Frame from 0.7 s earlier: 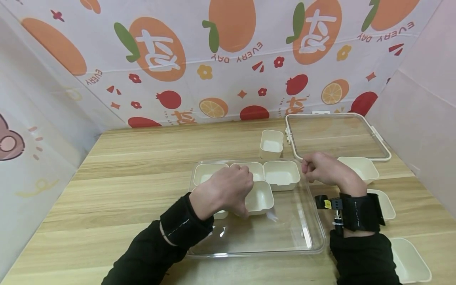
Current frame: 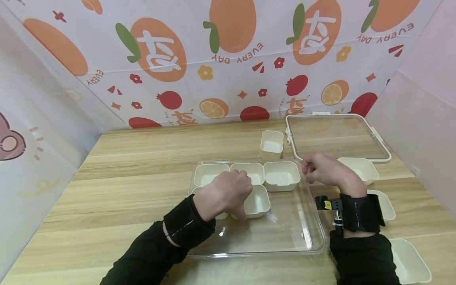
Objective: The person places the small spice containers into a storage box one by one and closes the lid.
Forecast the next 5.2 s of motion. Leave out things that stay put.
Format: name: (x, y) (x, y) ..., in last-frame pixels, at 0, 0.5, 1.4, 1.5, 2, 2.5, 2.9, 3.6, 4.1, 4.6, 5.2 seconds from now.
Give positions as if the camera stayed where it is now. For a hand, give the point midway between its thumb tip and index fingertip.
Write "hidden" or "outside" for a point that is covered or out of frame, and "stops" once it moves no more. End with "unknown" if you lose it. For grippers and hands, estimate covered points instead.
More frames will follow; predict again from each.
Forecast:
left hand: (228, 207) (226, 207) (224, 203) (224, 203) (224, 202) (223, 204) (205, 168) (179, 160) (183, 167) stops

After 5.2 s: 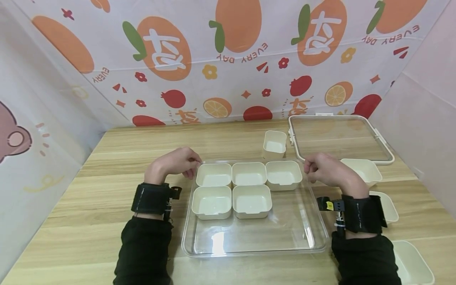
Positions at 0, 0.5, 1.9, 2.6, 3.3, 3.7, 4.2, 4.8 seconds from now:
right hand: (296, 177) (296, 177) (296, 172) (293, 148) (282, 132) (275, 130) (270, 131) (268, 136)

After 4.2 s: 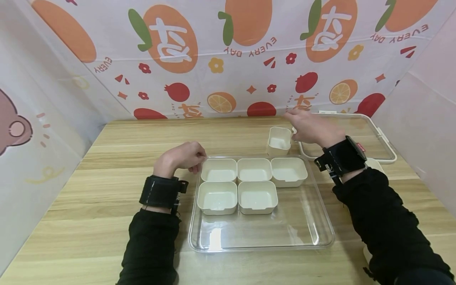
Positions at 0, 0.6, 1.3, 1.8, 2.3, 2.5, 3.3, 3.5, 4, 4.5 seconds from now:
right hand: (277, 128) (274, 133) (267, 138) (266, 141) (269, 144) (268, 143) (268, 142) stops

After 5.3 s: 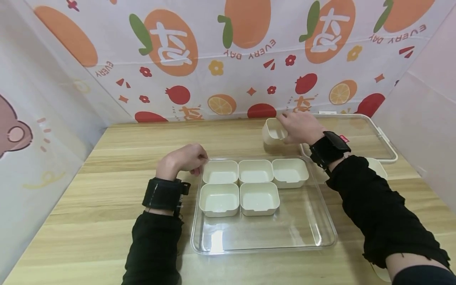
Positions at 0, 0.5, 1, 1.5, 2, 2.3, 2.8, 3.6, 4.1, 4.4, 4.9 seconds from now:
small cream plastic container: (275, 131) (276, 126) (280, 129) (283, 134) (287, 143) (287, 152) (289, 164) (294, 180) (296, 187) (297, 189) (298, 191)
right hand: (271, 130) (272, 126) (275, 128) (277, 132) (280, 142) (280, 150) (282, 163) (288, 177) (290, 184) (291, 187) (293, 190)

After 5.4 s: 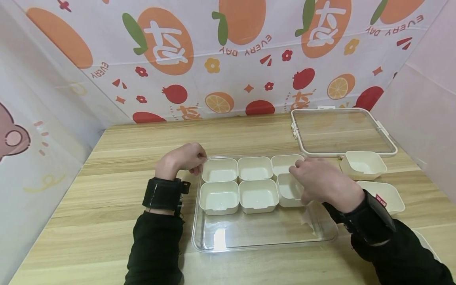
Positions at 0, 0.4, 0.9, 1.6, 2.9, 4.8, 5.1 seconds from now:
small cream plastic container: (424, 244) (424, 244) (424, 244) (424, 244) (424, 244) (393, 253) (391, 253)
right hand: (289, 192) (288, 195) (288, 188) (288, 188) (328, 148) (372, 242) (369, 240)

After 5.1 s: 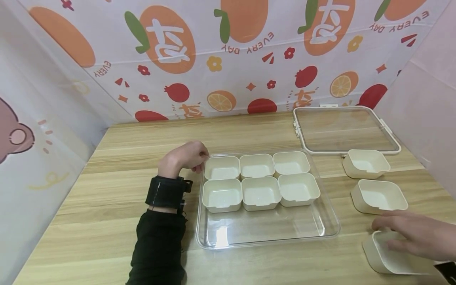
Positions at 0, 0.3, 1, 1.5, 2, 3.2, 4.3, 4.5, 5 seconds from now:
small cream plastic container: (394, 252) (388, 251) (369, 216) (365, 216) (364, 219) (347, 180) (294, 191) (283, 196) (257, 216)
right hand: (371, 239) (372, 236) (361, 206) (351, 216) (347, 220) (335, 181) (277, 188) (266, 193) (241, 213)

